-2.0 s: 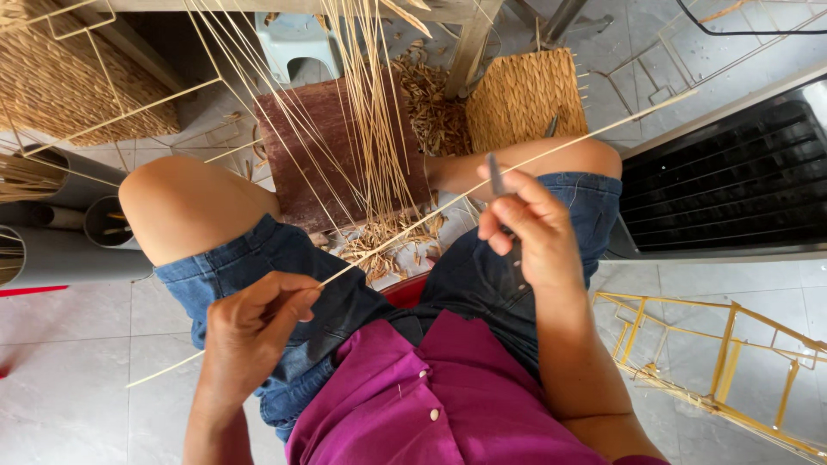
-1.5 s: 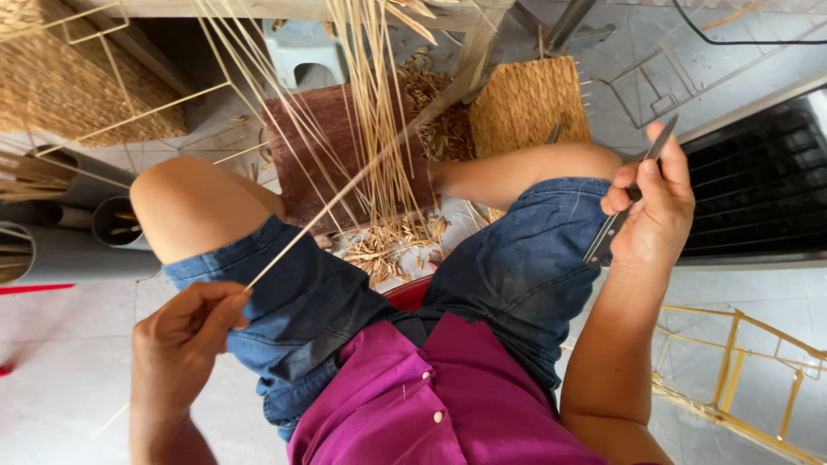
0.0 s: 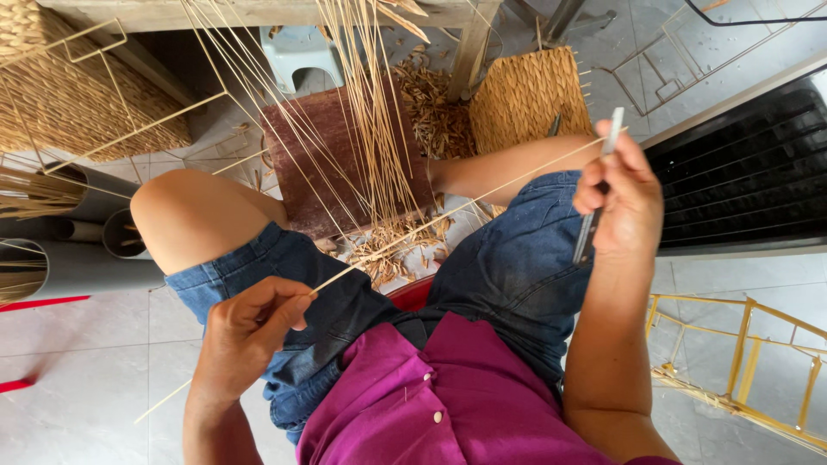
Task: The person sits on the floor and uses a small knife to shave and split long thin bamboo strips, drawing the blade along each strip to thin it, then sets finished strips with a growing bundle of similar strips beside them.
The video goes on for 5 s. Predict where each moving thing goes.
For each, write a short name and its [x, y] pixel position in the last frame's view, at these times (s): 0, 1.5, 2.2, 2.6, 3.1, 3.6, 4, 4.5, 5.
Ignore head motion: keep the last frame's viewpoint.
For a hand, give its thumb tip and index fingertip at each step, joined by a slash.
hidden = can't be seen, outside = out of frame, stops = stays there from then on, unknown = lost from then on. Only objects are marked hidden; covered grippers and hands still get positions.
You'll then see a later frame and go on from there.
small knife with dark handle: [600, 186] [519, 206] [444, 268] [458, 250] [463, 243] [532, 209] [578, 194] [550, 202] [514, 227]
long thin bamboo strip: hidden hidden [461, 182] [449, 202] [422, 223] [396, 242] [370, 258] [378, 267] [382, 260]
left hand: [304, 299]/[308, 296] outside [371, 229]/[374, 220] [399, 257]/[398, 238] [372, 267]/[377, 255] [324, 289]/[330, 276] [305, 302]/[311, 288] [371, 276]/[377, 262] [374, 268]/[384, 263]
right hand: [609, 156]/[606, 125] [521, 175]/[504, 154] [433, 250]/[416, 207] [447, 227]/[423, 203] [456, 220]/[433, 198] [530, 183]/[516, 155] [591, 163]/[580, 134] [557, 175]/[547, 138] [503, 215]/[511, 153]

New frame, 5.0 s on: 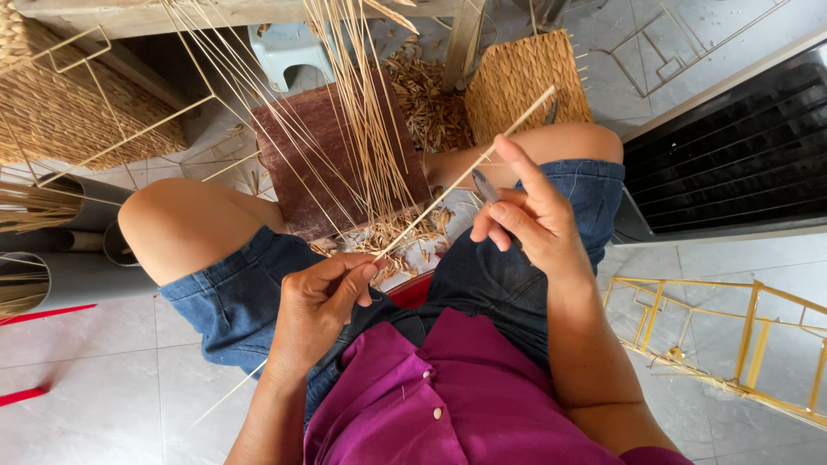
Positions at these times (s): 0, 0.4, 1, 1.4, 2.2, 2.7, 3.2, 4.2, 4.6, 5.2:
small knife with dark handle: [509, 220] [608, 181] [470, 239] [515, 206] [509, 201] [549, 187] [426, 259] [417, 263] [513, 202] [452, 244]
long thin bamboo strip: [377, 258] [373, 263] [362, 257] [363, 270] [366, 273] [358, 274] [369, 269] [372, 259] [353, 274] [365, 275]
left hand: [369, 267]/[380, 262] [356, 277]/[366, 271] [346, 274]/[358, 269] [350, 281]/[362, 276] [351, 287]/[364, 284] [343, 289]/[356, 286] [358, 280]/[367, 272] [364, 272]/[365, 257] [351, 278]/[352, 267] [357, 284]/[369, 281]
right hand: [497, 208]/[503, 145] [621, 147]/[650, 103] [466, 231]/[462, 167] [509, 188]/[505, 150] [518, 181]/[527, 122] [563, 157]/[592, 102] [410, 250]/[386, 224] [403, 252]/[379, 227] [509, 174]/[495, 151] [438, 226]/[414, 205]

